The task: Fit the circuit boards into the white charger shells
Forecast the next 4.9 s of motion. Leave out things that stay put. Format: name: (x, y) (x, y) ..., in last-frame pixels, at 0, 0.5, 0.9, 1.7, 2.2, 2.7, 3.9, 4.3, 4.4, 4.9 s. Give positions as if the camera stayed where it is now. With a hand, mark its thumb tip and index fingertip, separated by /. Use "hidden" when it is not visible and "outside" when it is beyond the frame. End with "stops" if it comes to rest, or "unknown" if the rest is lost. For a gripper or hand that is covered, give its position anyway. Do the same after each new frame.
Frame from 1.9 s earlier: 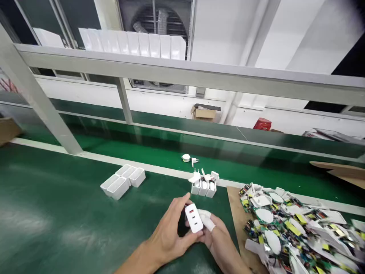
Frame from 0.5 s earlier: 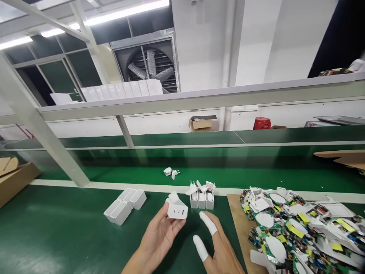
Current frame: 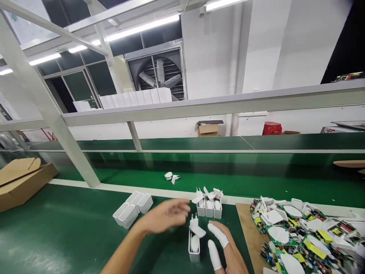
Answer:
white charger with loose plug cap: (194, 244) (197, 239) (202, 245) (198, 247) (191, 241) (183, 203) (194, 184) (189, 165) (187, 165) (168, 174)
row of white chargers with plug caps: (209, 207) (209, 207) (209, 207) (209, 207) (209, 207) (209, 207) (203, 187) (198, 166) (197, 167) (177, 173)
circuit board with plug cap: (169, 177) (173, 177) (172, 228) stops
left hand: (186, 217)/(187, 199) (174, 180)/(173, 180) (174, 218)/(174, 216) (192, 257)/(189, 228) (194, 252)/(189, 221) (187, 204)/(181, 187) (203, 193)/(186, 170) (202, 170)/(182, 160) (199, 169)/(179, 159) (147, 199)/(144, 201)
right hand: (216, 244)/(209, 226) (203, 254)/(201, 249) (211, 255)/(197, 247) (204, 240)/(198, 239) (201, 247)/(198, 236) (205, 253)/(198, 241) (211, 235)/(210, 210) (210, 235)/(208, 208) (210, 235)/(208, 210) (187, 248)/(186, 218)

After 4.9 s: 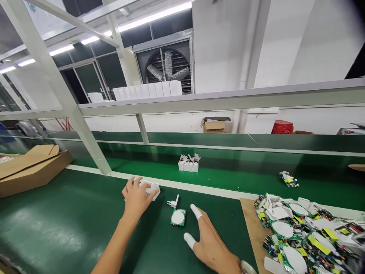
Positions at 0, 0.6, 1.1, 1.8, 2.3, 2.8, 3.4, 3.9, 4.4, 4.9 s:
circuit board with plug cap: (178, 218) (209, 220) (212, 221) (207, 221) (206, 221) (206, 219) (205, 221) (201, 219) stops
white charger shell: (152, 190) (188, 208) (195, 217) (197, 220) (197, 221) (198, 222) (199, 222) (199, 222) (201, 221) (202, 221)
left hand: (155, 187)/(152, 189) (192, 215)/(188, 211) (195, 233)/(191, 197) (196, 226)/(195, 196) (197, 227)/(197, 197) (198, 229)/(197, 197) (201, 231)/(200, 199) (198, 224)/(198, 198) (198, 225)/(188, 191) (191, 214)/(189, 193)
right hand: (191, 233)/(191, 207) (208, 227)/(206, 206) (218, 228)/(214, 210) (217, 234)/(212, 210) (217, 234)/(211, 209) (217, 231)/(212, 206) (213, 231)/(213, 206) (207, 231)/(199, 219) (210, 230)/(200, 221) (213, 235)/(201, 225)

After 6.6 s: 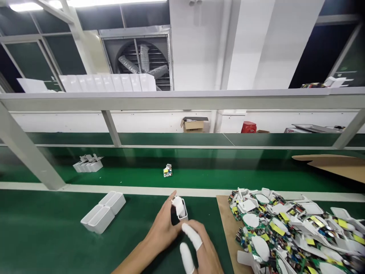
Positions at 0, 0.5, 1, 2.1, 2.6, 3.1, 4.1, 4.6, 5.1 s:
circuit board with plug cap: (180, 209) (205, 204) stops
circuit board with plug cap: (168, 171) (166, 164) (170, 178) (170, 245) (169, 243) (174, 223) (175, 226) (175, 226) (171, 232)
white charger shell: (181, 212) (205, 208) stops
white charger shell: (116, 202) (116, 202) (116, 202) (158, 229) (159, 225) (167, 227) (169, 230) (169, 230) (174, 237)
left hand: (183, 220)/(178, 191) (180, 178)/(172, 167) (169, 185)/(164, 175) (163, 245)/(158, 235) (158, 245)/(163, 205) (167, 234)/(172, 210) (167, 236)/(175, 215) (169, 237)/(176, 216) (169, 243)/(171, 209)

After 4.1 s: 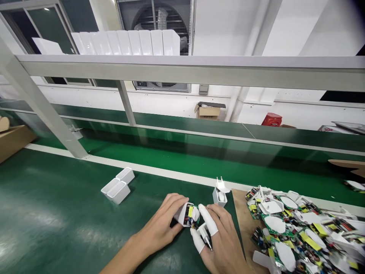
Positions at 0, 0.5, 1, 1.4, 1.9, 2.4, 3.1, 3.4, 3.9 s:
circuit board with plug cap: (192, 215) (192, 216) (187, 220) (186, 222) (186, 219) (196, 212) (197, 209) (192, 210) (199, 215)
white charger shell: (182, 215) (183, 215) (187, 224) (186, 224) (187, 225) (191, 221) (190, 216) (190, 213) (199, 219)
left hand: (180, 219)/(190, 202) (182, 221)/(191, 203) (182, 227)/(185, 194) (184, 232)/(176, 185) (182, 214)/(187, 209) (193, 245)/(186, 195) (188, 226)/(187, 196) (188, 219)/(184, 188) (195, 234)/(184, 190)
right hand: (206, 229)/(200, 213) (205, 230)/(200, 213) (196, 233)/(189, 217) (200, 231)/(188, 222) (198, 231)/(190, 220) (199, 222)/(191, 213) (196, 223)/(194, 209) (196, 230)/(192, 214) (207, 229)/(199, 227)

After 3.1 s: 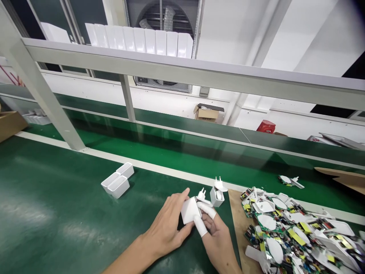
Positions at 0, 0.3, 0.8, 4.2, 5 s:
circuit board with plug cap: (198, 204) (190, 204) (195, 209) (213, 193) (213, 193)
circuit board with plug cap: hidden hidden hidden (194, 240) (195, 215)
white charger shell: (190, 211) (188, 208) (196, 213) (212, 198) (212, 198)
white charger shell: (125, 170) (125, 170) (125, 170) (131, 186) (179, 209)
left hand: (188, 221)/(190, 191) (187, 215)/(185, 185) (193, 228)/(185, 187) (131, 187)/(131, 191) (181, 230)/(182, 199)
right hand: (196, 217)/(194, 205) (196, 224)/(193, 209) (206, 223)/(199, 222) (196, 230)/(196, 232) (210, 226)/(203, 208)

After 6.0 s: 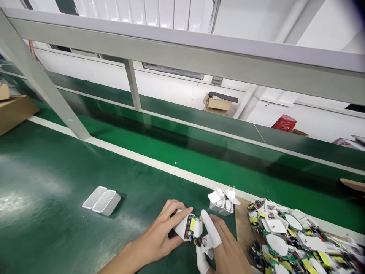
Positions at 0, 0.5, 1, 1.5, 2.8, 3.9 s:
circuit board with plug cap: (194, 228) (191, 230) (194, 238) (192, 234) (186, 219) hidden
white charger shell: (183, 226) (180, 229) (183, 234) (182, 233) (185, 221) (191, 233)
left hand: (185, 233)/(193, 209) (186, 238)/(193, 213) (187, 242)/(194, 218) (189, 242)/(193, 215) (177, 214)/(184, 207) (191, 238)/(189, 211)
right hand: (212, 247)/(205, 214) (206, 249)/(200, 215) (210, 255)/(205, 223) (209, 247)/(201, 214) (195, 234)/(188, 221) (198, 223)/(187, 221)

